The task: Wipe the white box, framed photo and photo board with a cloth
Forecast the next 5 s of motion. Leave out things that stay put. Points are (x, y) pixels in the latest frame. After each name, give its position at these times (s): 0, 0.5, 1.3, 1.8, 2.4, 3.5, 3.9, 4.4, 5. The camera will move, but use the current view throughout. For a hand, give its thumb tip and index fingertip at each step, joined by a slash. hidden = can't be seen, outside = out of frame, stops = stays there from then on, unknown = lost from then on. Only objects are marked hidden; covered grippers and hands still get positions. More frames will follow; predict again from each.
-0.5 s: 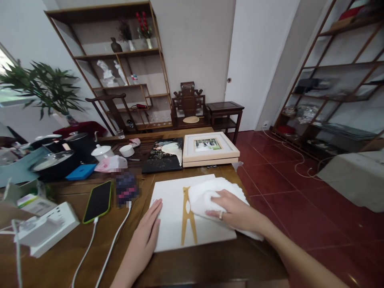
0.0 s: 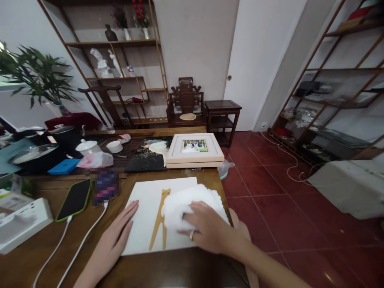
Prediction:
white cloth: (192, 210) (192, 217) (192, 231) (190, 203) (178, 191) (170, 239) (172, 193) (168, 208) (152, 228)
left hand: (133, 224)/(139, 205) (133, 224)/(140, 207) (137, 221)/(144, 204) (137, 222)/(143, 206) (135, 224)/(143, 206) (134, 224)/(142, 207) (134, 223)/(143, 206) (133, 224)/(143, 207) (118, 219)/(128, 203)
right hand: (181, 232)/(185, 228) (186, 245)/(174, 240) (186, 258)/(177, 255) (187, 234)/(176, 229) (168, 209)/(161, 204) (145, 285)/(146, 269) (151, 213)/(152, 205) (149, 232)/(150, 223) (130, 271)/(131, 257)

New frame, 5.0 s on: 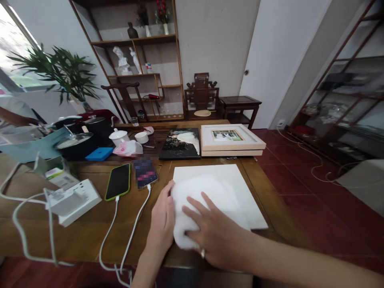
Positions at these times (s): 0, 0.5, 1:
white cloth: (204, 208) (204, 172) (233, 174)
left hand: (171, 196)/(175, 183) (186, 203)/(188, 188) (185, 202)/(186, 187)
right hand: (193, 248)/(188, 235) (186, 186)/(187, 185) (224, 188)/(219, 184)

